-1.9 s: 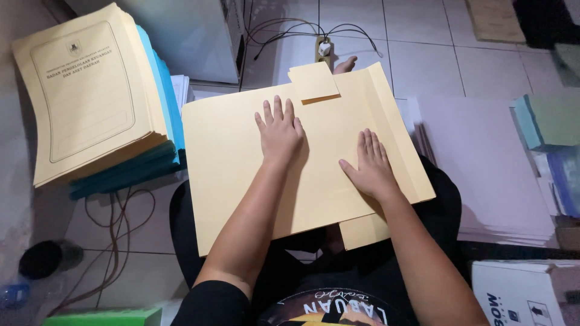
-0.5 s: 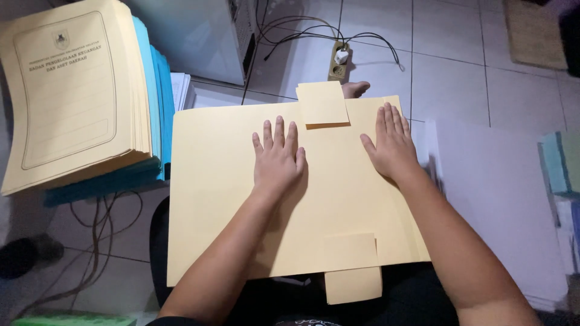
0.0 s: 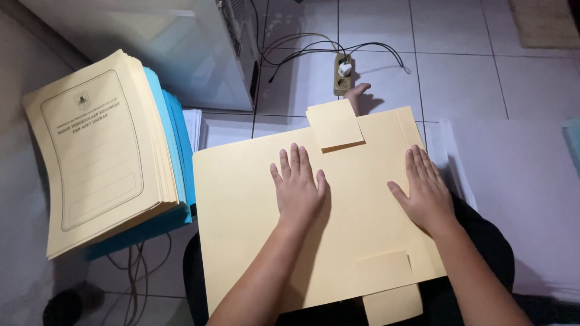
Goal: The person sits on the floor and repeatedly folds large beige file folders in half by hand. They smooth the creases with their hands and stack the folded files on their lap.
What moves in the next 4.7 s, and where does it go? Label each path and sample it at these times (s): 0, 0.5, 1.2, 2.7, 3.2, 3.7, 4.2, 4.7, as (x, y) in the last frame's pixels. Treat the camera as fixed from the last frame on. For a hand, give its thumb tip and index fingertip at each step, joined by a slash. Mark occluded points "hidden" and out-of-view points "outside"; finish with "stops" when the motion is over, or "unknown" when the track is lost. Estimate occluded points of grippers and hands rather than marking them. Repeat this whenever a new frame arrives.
beige file folder: (317, 213) (315, 211) (325, 210) (323, 209) (320, 213) (330, 209) (331, 207) (333, 215)
left hand: (321, 173)/(303, 150) (322, 168)/(300, 146) (327, 173)/(307, 147) (322, 174)/(309, 148) (325, 175)/(310, 150) (330, 220)/(313, 191) (317, 136)/(299, 116) (323, 166)/(312, 143)
right hand: (389, 184)/(409, 154) (379, 163)/(393, 132) (362, 304)/(341, 242) (350, 117)/(359, 113) (404, 203)/(414, 176) (402, 204)/(413, 177) (406, 204)/(417, 176) (365, 269)/(366, 233)

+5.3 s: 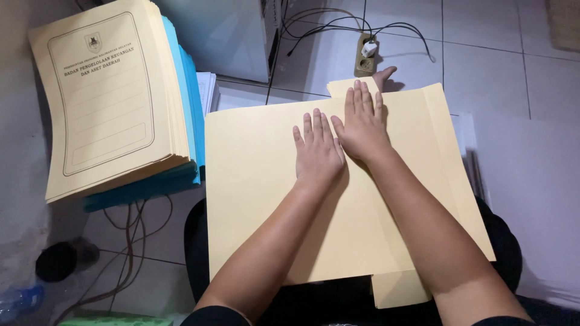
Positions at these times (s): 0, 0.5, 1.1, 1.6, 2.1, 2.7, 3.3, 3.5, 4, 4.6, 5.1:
beige file folder: (341, 186) (338, 186) (340, 189) (253, 199) stops
beige file folder: (101, 95) (101, 95) (101, 95) (101, 95) (101, 95) (103, 99) (331, 185) (385, 180) stops
left hand: (336, 140)/(324, 117) (333, 139)/(323, 115) (331, 140)/(324, 116) (202, 132)/(198, 118) (167, 152)/(162, 135) (141, 141)/(136, 112) (393, 262)/(406, 252) (380, 218)/(375, 204) (335, 180)/(326, 147) (335, 198)/(326, 144) (334, 196)/(322, 144)
right hand: (331, 116)/(349, 92) (333, 109)/(344, 92) (397, 168)/(421, 145) (292, 183)/(295, 158) (295, 180)/(297, 159) (296, 179)/(298, 159) (378, 192)/(367, 167) (435, 196)/(430, 173) (444, 196)/(451, 162) (440, 196)/(447, 160) (448, 189)/(450, 163)

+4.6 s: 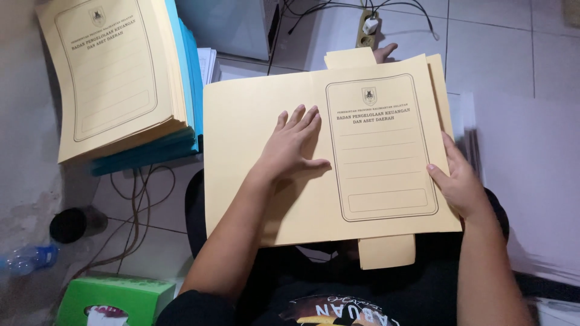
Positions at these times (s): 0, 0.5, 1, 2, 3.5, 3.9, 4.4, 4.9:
beige file folder: (379, 150) (379, 151) (390, 140) (336, 157) (323, 159) (316, 160) (325, 160) (324, 152)
left hand: (327, 167)/(320, 115) (326, 166)/(316, 115) (330, 163)/(320, 116) (328, 118)/(326, 94) (330, 101)/(316, 77) (330, 104)/(316, 79) (330, 100)/(314, 76) (333, 99)/(317, 73)
right hand: (429, 165)/(438, 131) (436, 158)/(441, 134) (435, 141)/(415, 131) (310, 195)/(313, 158) (407, 104)/(415, 81) (423, 186)/(428, 157) (402, 83)/(408, 61) (414, 193)/(422, 155)

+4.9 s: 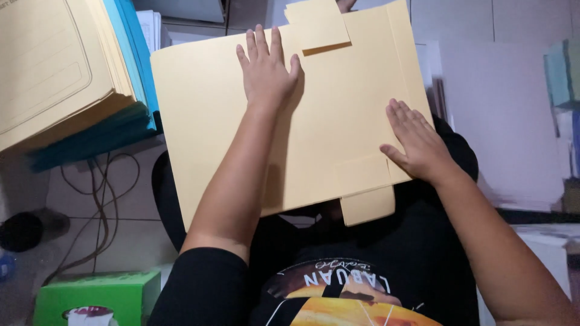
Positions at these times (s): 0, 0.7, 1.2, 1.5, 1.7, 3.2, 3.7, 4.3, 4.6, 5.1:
beige file folder: (292, 116) (295, 112) (299, 117) (302, 120) (304, 120) (301, 122) (297, 127) (306, 121) (299, 122) (295, 123)
left hand: (294, 56)/(273, 28) (291, 55)/(270, 27) (291, 56)/(270, 27) (285, 56)/(267, 32) (283, 53)/(265, 31) (315, 156)/(297, 125) (287, 54)/(265, 33) (284, 50)/(266, 32) (280, 47)/(264, 30) (284, 52)/(263, 30)
right hand: (383, 146)/(389, 107) (354, 199)/(348, 150) (321, 77)/(325, 48) (299, 43)/(304, 20) (293, 37)/(298, 21) (371, 97)/(383, 71) (354, 57)/(371, 29) (301, 24)/(311, 18) (365, 63)/(383, 36) (346, 190)/(348, 155)

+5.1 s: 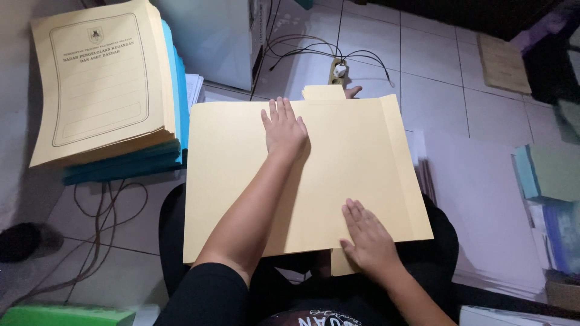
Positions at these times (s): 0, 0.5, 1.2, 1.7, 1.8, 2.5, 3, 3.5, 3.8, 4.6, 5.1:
left hand: (299, 118)/(285, 99) (302, 118)/(297, 101) (302, 117)/(293, 100) (341, 205)/(336, 181) (342, 201)/(337, 178) (332, 107)/(323, 102) (296, 129)/(287, 110) (294, 128)/(289, 111) (294, 127)/(287, 109) (312, 194)/(311, 168) (294, 133)/(288, 113)
right hand: (341, 240)/(345, 207) (302, 116)/(315, 93) (358, 141)/(378, 128) (358, 158)/(379, 142) (357, 157)/(378, 142) (360, 158)/(379, 141) (352, 151)/(373, 137) (301, 104)/(316, 95) (320, 101)/(335, 92) (368, 178)/(385, 159) (365, 179)/(382, 159)

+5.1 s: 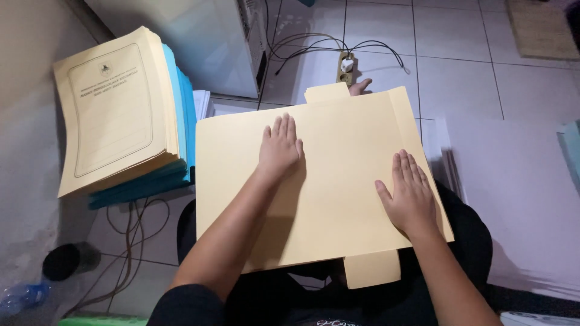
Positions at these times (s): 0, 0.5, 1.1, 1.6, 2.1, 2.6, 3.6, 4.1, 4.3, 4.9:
beige file folder: (315, 181) (314, 182) (313, 183) (316, 182) (320, 179) (320, 181) (328, 178) stops
beige file folder: (111, 110) (111, 110) (111, 110) (111, 110) (111, 110) (111, 110) (111, 110) (111, 110) (115, 111) (314, 178)
left hand: (300, 141)/(292, 120) (306, 152)/(302, 131) (300, 227)/(292, 195) (300, 220)/(288, 189) (307, 217)/(287, 184) (309, 113)/(298, 97) (274, 160)/(275, 157) (186, 141)/(156, 129) (174, 139)/(161, 142) (378, 267)/(387, 249)
right hand: (376, 182)/(395, 159) (378, 182)/(397, 158) (310, 194)/(313, 165) (277, 133)/(282, 107) (346, 136)/(367, 115) (365, 136)/(392, 122) (281, 167)/(291, 143) (270, 171)/(279, 146) (269, 171)/(277, 146) (363, 175)/(357, 152)

